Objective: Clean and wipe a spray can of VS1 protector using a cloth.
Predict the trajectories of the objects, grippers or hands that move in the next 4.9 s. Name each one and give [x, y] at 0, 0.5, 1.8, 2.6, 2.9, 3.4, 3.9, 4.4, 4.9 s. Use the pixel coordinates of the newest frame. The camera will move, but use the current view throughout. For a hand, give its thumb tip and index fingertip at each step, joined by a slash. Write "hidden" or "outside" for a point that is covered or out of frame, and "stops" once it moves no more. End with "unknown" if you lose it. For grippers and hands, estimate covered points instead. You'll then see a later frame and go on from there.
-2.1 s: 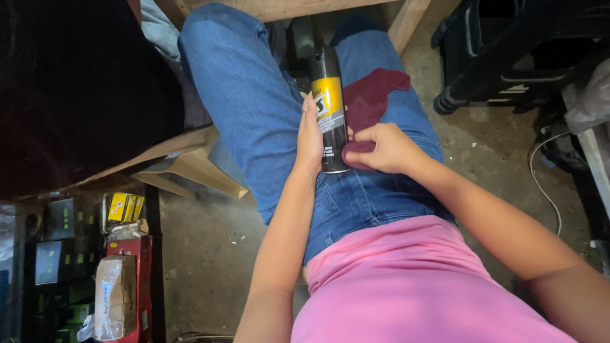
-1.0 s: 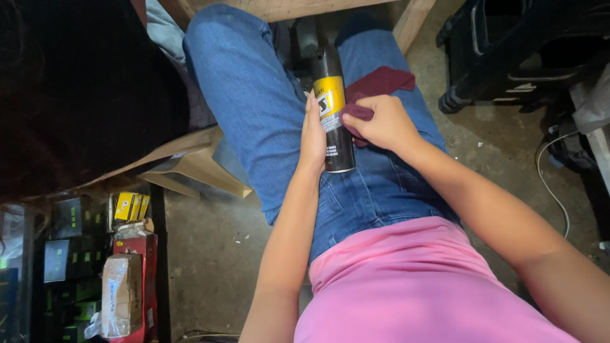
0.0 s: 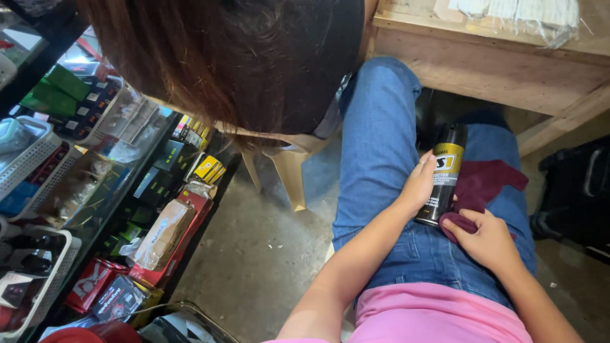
maroon cloth: [479, 191] [478, 195] [478, 189] [483, 182] [491, 171] [478, 184] [480, 187] [478, 185] [484, 183]
right hand: [447, 226]/[453, 218] [446, 230]/[455, 223] [435, 224]/[455, 223] [424, 204]/[446, 215] [441, 171]/[461, 180] [434, 219]/[450, 220] [427, 227]/[445, 231] [431, 222]/[452, 222] [425, 215]/[450, 223]

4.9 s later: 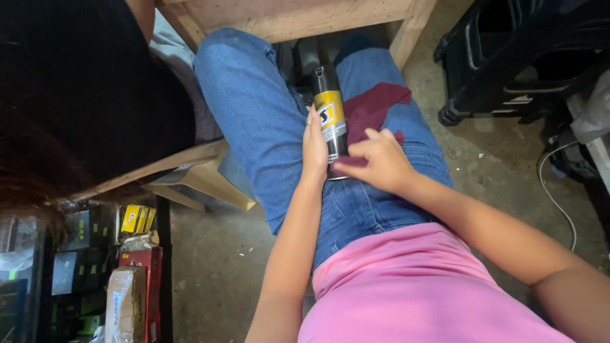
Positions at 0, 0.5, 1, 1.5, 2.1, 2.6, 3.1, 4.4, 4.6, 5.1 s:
maroon cloth: [370, 114] [363, 102] [370, 110] [373, 103] [372, 120] [373, 118] [372, 110] [370, 120] stops
left hand: [318, 113]/[321, 99] [315, 116]/[320, 101] [321, 113]/[328, 97] [326, 119]/[334, 103] [313, 116]/[318, 97] [324, 119]/[331, 102] [317, 107]/[345, 115] [308, 109]/[342, 118] [305, 111]/[342, 122] [320, 105]/[332, 108]
right hand: [336, 169]/[360, 166] [335, 125]/[360, 123] [345, 149]/[366, 152] [350, 125]/[374, 129] [352, 181]/[378, 169] [351, 181]/[378, 172] [342, 159]/[366, 150] [358, 178]/[379, 171] [354, 181]/[373, 175] [350, 180]/[364, 177]

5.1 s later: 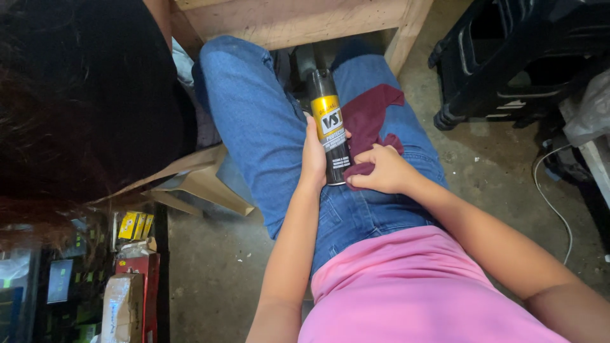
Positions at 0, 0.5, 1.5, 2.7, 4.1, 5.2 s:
left hand: [317, 110]/[329, 112] [305, 114]/[337, 121] [312, 111]/[325, 113] [307, 118]/[336, 123] [309, 115]/[339, 120] [312, 115]/[332, 121]

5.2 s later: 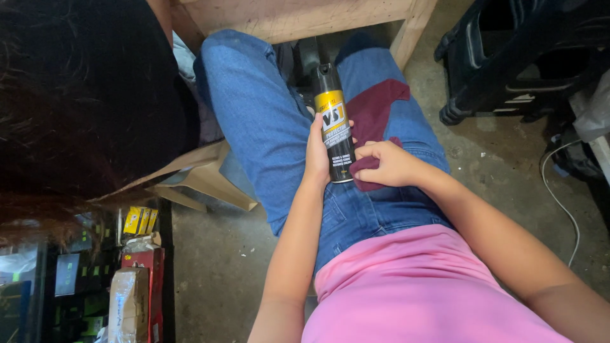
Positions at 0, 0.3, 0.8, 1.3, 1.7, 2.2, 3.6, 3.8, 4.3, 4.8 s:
black and yellow VS1 spray can: [335, 123] [334, 123] [333, 124] [333, 124] [334, 125] [335, 125] [348, 133] [351, 133] [339, 126] [340, 125]
maroon cloth: [371, 120] [370, 120] [369, 120] [370, 120] [370, 121] [359, 105] [377, 121] [380, 124] [373, 113] [373, 119]
left hand: [316, 111]/[336, 116] [318, 111]/[333, 118] [316, 112]/[333, 116] [324, 108]/[334, 112] [322, 108]/[336, 113] [319, 110]/[333, 116] [336, 119]/[349, 110] [337, 120]/[354, 115] [324, 117]/[337, 119] [324, 117]/[335, 118]
right hand: [356, 179]/[367, 172] [356, 177]/[364, 172] [357, 176]/[358, 171] [356, 175]/[361, 170] [348, 179]/[362, 172] [316, 87]/[347, 86] [356, 159]/[367, 140] [360, 145]/[370, 137] [347, 165]/[363, 128] [350, 162]/[362, 134]

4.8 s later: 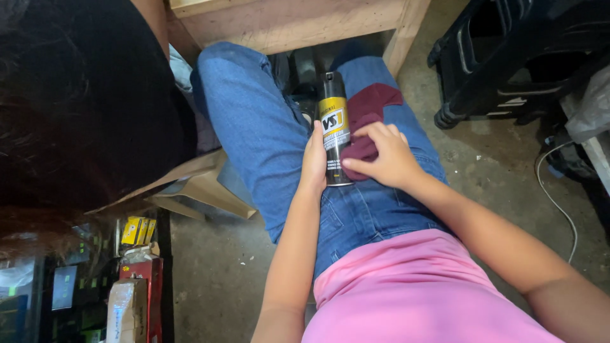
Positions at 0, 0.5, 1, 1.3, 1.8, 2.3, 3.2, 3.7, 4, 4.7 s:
maroon cloth: [367, 122] [360, 111] [365, 122] [366, 119] [367, 119] [367, 119] [359, 100] [364, 124] [364, 115] [359, 123]
left hand: [318, 121]/[330, 122] [322, 122]/[337, 120] [312, 123]/[327, 125] [312, 121]/[329, 124] [313, 122]/[331, 127] [311, 119]/[331, 121] [307, 123]/[324, 127] [312, 120]/[326, 124] [324, 122]/[328, 108] [300, 121]/[321, 106]
right hand: [346, 166]/[356, 137] [336, 104]/[366, 80] [351, 184]/[347, 168] [356, 174]/[355, 173] [346, 176]/[350, 175] [351, 175]/[354, 175] [328, 114]/[310, 90] [355, 174]/[338, 162] [356, 167]/[336, 148] [344, 194]/[327, 181]

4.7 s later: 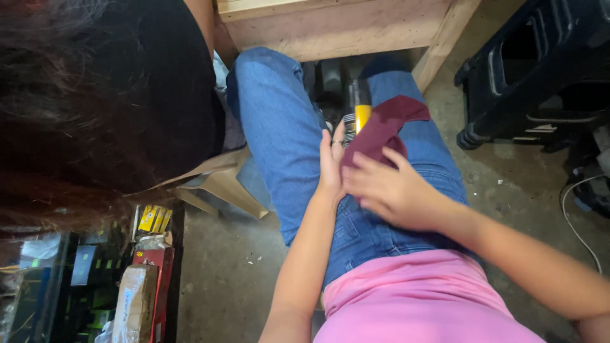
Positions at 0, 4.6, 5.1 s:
maroon cloth: [381, 133] [346, 210] [346, 210]

